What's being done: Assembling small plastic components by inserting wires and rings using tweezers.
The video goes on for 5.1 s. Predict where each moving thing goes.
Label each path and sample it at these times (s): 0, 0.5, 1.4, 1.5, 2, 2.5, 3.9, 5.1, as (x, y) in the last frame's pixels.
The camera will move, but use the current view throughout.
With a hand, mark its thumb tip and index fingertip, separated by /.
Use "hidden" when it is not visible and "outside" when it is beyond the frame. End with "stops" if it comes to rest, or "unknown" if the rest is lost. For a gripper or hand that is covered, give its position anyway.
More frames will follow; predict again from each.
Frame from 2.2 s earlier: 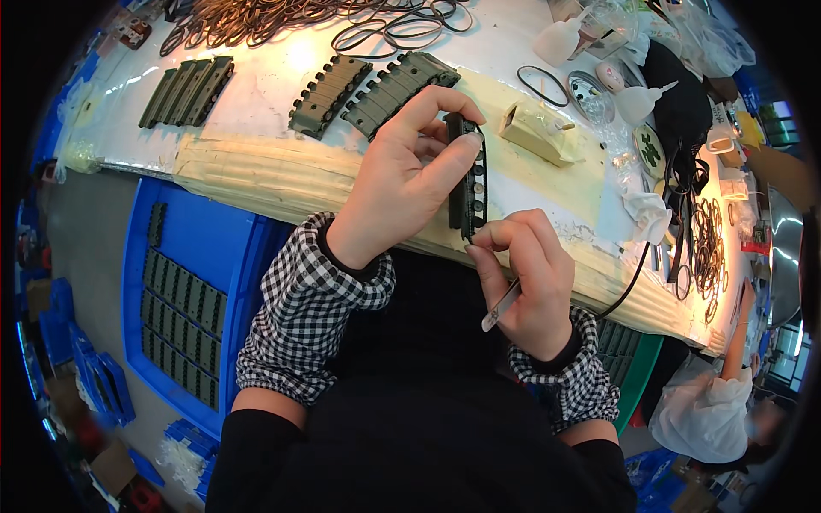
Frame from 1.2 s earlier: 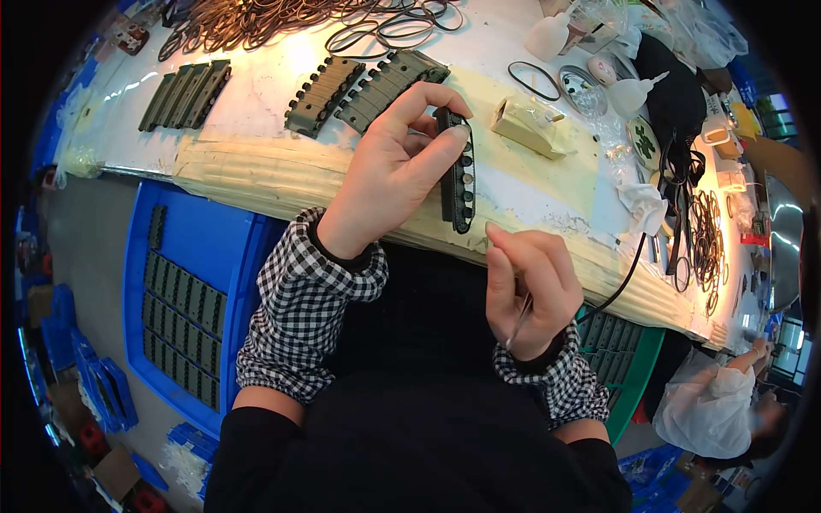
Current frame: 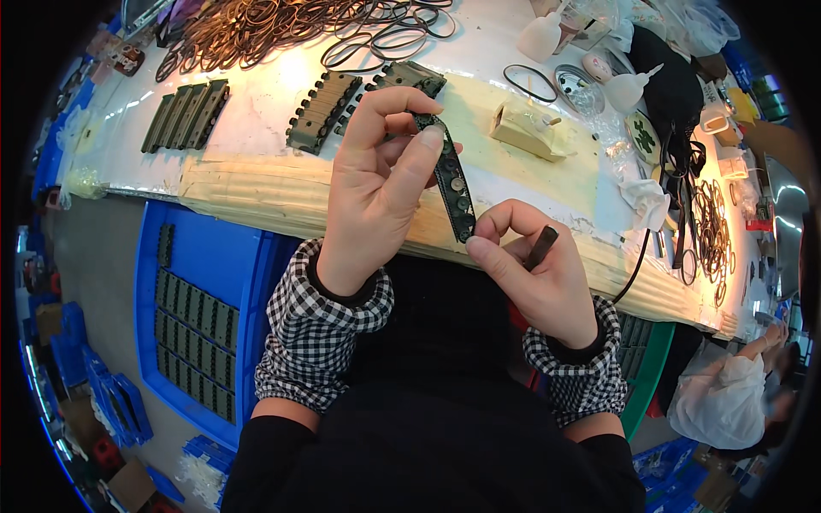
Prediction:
dark green toy tank chassis with tracks: (448, 180) (443, 176) (444, 176) (445, 179) (456, 190) (452, 185) (447, 180) (476, 236)
metal tweezers: (540, 249) (545, 250) (487, 268) (492, 261) (485, 275) (468, 262) (471, 265) (565, 234)
left hand: (429, 135)/(434, 104) (417, 130)/(420, 97) (431, 163)/(427, 122) (427, 163)/(429, 126) (425, 174)/(442, 155) (439, 186)/(447, 163) (436, 184)/(444, 154) (470, 230)/(477, 146)
right hand: (474, 248)/(479, 251) (477, 243)/(481, 232) (471, 225)/(479, 219) (468, 229)/(476, 221) (456, 216)/(470, 203) (467, 206)/(479, 205) (456, 204)/(468, 197) (515, 204)/(502, 163)

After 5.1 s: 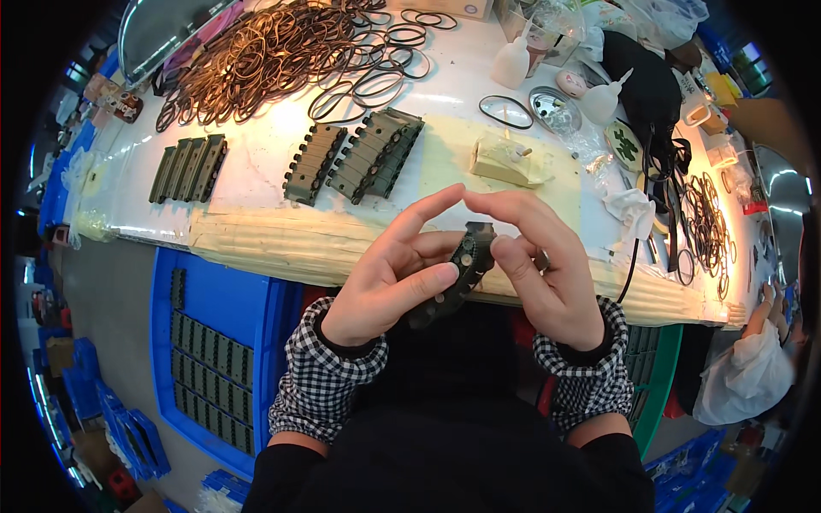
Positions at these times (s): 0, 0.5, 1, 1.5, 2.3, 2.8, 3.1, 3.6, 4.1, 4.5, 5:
dark green toy tank chassis with tracks: (459, 272) (442, 268) (445, 269) (457, 276) (453, 275) (431, 269) (422, 261) stops
metal tweezers: (541, 262) (550, 257) (537, 281) (540, 296) (524, 294) (514, 297) (538, 296) (503, 318) (496, 319) (500, 323) (521, 290)
left hand: (454, 268)/(457, 186) (453, 283)/(457, 254) (451, 281)/(448, 252) (450, 290)/(449, 268) (442, 288)/(441, 264) (433, 286)/(423, 267) (426, 274)/(410, 261) (437, 267)/(415, 256) (438, 270)/(415, 256) (439, 276)/(413, 253) (433, 272)/(415, 256)
right hand: (493, 239)/(477, 203) (487, 259)/(476, 244) (479, 272)/(471, 248) (488, 282)/(472, 255) (483, 283)/(469, 259) (469, 272)/(462, 247) (607, 294)/(508, 280) (465, 299)/(473, 275) (457, 293)/(462, 273) (461, 296)/(460, 279) (473, 294)/(478, 262)

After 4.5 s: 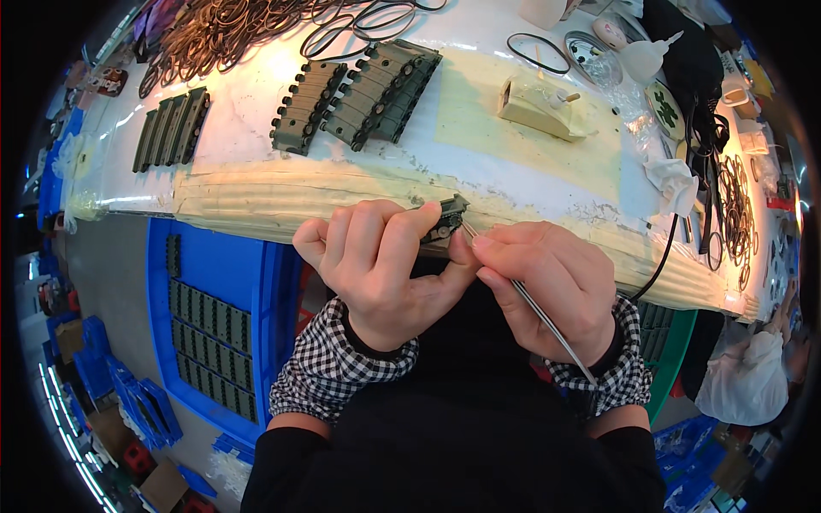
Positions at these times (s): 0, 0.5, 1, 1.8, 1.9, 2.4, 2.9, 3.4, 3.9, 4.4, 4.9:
dark green toy tank chassis with tracks: (441, 219) (444, 218) (444, 220) (446, 221) (445, 220) (447, 220) (443, 217) (444, 218) (469, 208) (485, 165) (484, 167)
metal tweezers: (532, 305) (562, 268) (555, 263) (555, 286) (558, 261) (562, 266) (559, 272) (589, 240) (644, 190) (650, 152) (594, 151)
thin needle glue applicator: (570, 97) (570, 97) (570, 97) (570, 97) (570, 97) (570, 97) (570, 97) (570, 97) (570, 97) (598, 89) (533, 138)
left hand: (457, 239)/(427, 212) (450, 234)/(429, 216) (452, 233)/(430, 218) (454, 238)/(439, 221) (448, 236)/(430, 219) (459, 238)/(429, 223) (468, 241)/(440, 211) (439, 238)/(436, 219) (462, 232)/(465, 208) (478, 184)/(478, 161) (476, 191)/(477, 165)
right hand: (485, 268)/(487, 249) (503, 268)/(510, 229) (492, 263)/(498, 228) (486, 272)/(488, 240) (491, 259)/(493, 230) (486, 261)/(487, 232) (483, 260)/(491, 237) (526, 237)/(519, 220) (605, 164)/(602, 157) (602, 101)/(610, 92) (551, 129)/(545, 132)

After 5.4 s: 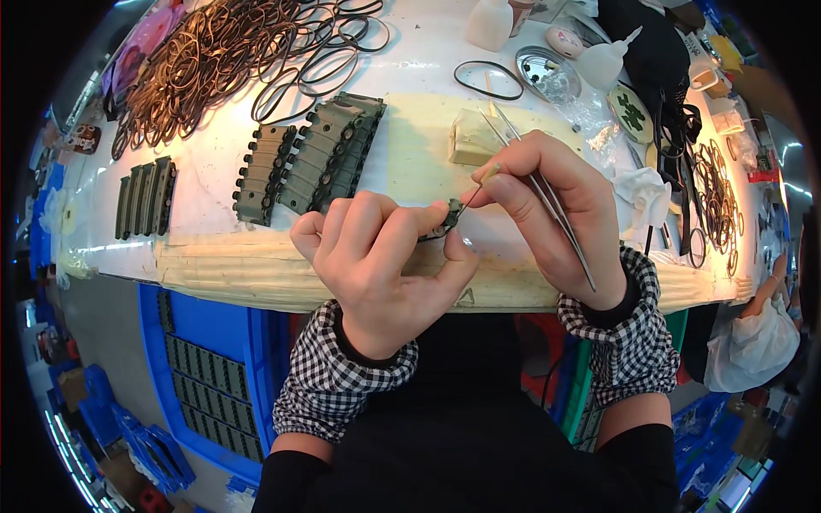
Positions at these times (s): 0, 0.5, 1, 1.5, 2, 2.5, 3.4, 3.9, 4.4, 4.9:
metal tweezers: (544, 192) (596, 175) (609, 195) (543, 198) (544, 196) (541, 196) (590, 179) (561, 257) stops
thin needle glue applicator: (477, 190) (531, 130) (543, 148) (483, 194) (480, 189) (478, 188) (508, 133) stops
right hand: (487, 186)/(490, 180) (538, 136)/(546, 128) (543, 152)/(557, 144) (489, 188)/(500, 183) (489, 187)/(498, 180) (484, 186)/(496, 180) (543, 140)/(571, 101) (485, 256)/(491, 225) (481, 262)/(485, 226) (486, 259)/(488, 233)

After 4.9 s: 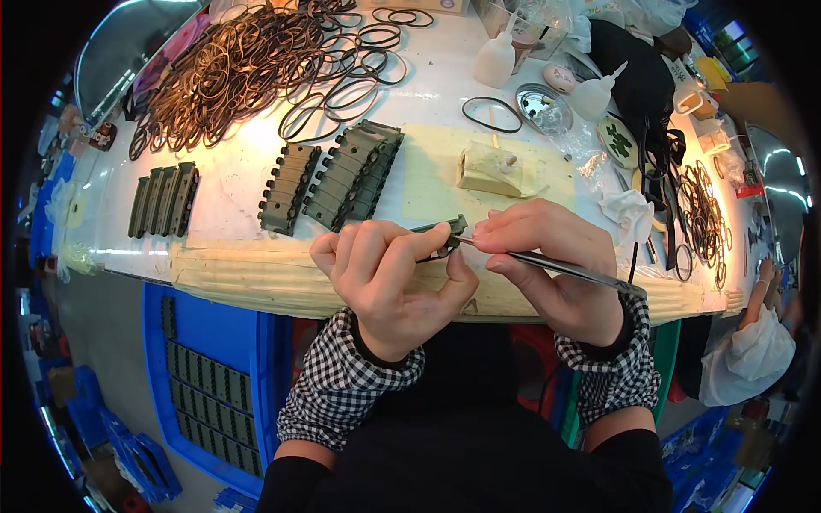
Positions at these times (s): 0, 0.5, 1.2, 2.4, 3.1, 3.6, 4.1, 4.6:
dark green toy tank chassis with tracks: (440, 239) (430, 252) (462, 274) (460, 275) (455, 268) (453, 267) stops
metal tweezers: (552, 263) (555, 195) (583, 245) (578, 240) (561, 191) (572, 199) (526, 276) (529, 271)
thin needle glue applicator: (509, 162) (507, 188) (501, 239) (495, 232) (519, 159) (513, 164) stops
left hand: (449, 254)/(437, 236) (414, 265)/(404, 240) (420, 263)/(431, 250) (421, 263)/(427, 247) (419, 263)/(422, 243) (420, 263)/(422, 242) (412, 271)/(421, 253) (414, 269)/(422, 244)
right hand: (490, 264)/(492, 242) (521, 164)/(530, 148) (522, 226)/(519, 220) (518, 222)/(514, 215) (532, 146)/(543, 146) (538, 157)/(547, 135) (467, 280)/(491, 270) (470, 277)/(494, 268)

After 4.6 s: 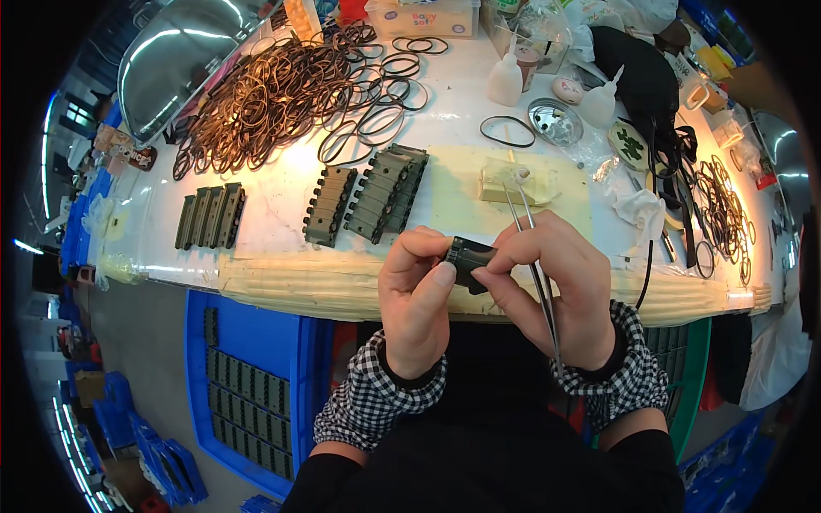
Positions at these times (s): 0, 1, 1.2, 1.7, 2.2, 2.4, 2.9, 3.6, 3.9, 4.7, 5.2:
dark green toy tank chassis with tracks: (468, 263) (442, 239) (442, 240) (435, 248) (435, 228) (440, 231) (471, 249) (478, 254) (489, 254) (467, 263) (454, 291)
metal tweezers: (538, 267) (588, 251) (574, 253) (576, 255) (545, 269) (536, 266) (529, 271) (534, 280) (542, 273) (556, 274) (557, 296)
left hand: (440, 270)/(446, 249) (429, 256)/(418, 246) (428, 258)/(418, 247) (423, 260)/(418, 247) (435, 242)/(444, 225) (440, 246)/(449, 229) (471, 265)/(462, 232) (449, 264)/(437, 234) (462, 270)/(444, 236) (457, 274)/(445, 225) (431, 312)/(427, 269)
right hand: (487, 275)/(505, 264) (531, 242)/(541, 219) (522, 244)/(523, 205) (529, 237)/(528, 204) (490, 254)/(500, 217) (479, 254)/(489, 221) (473, 257)/(481, 227) (477, 264)/(485, 246) (483, 264)/(492, 244) (491, 258)/(488, 215) (495, 278)/(488, 236)

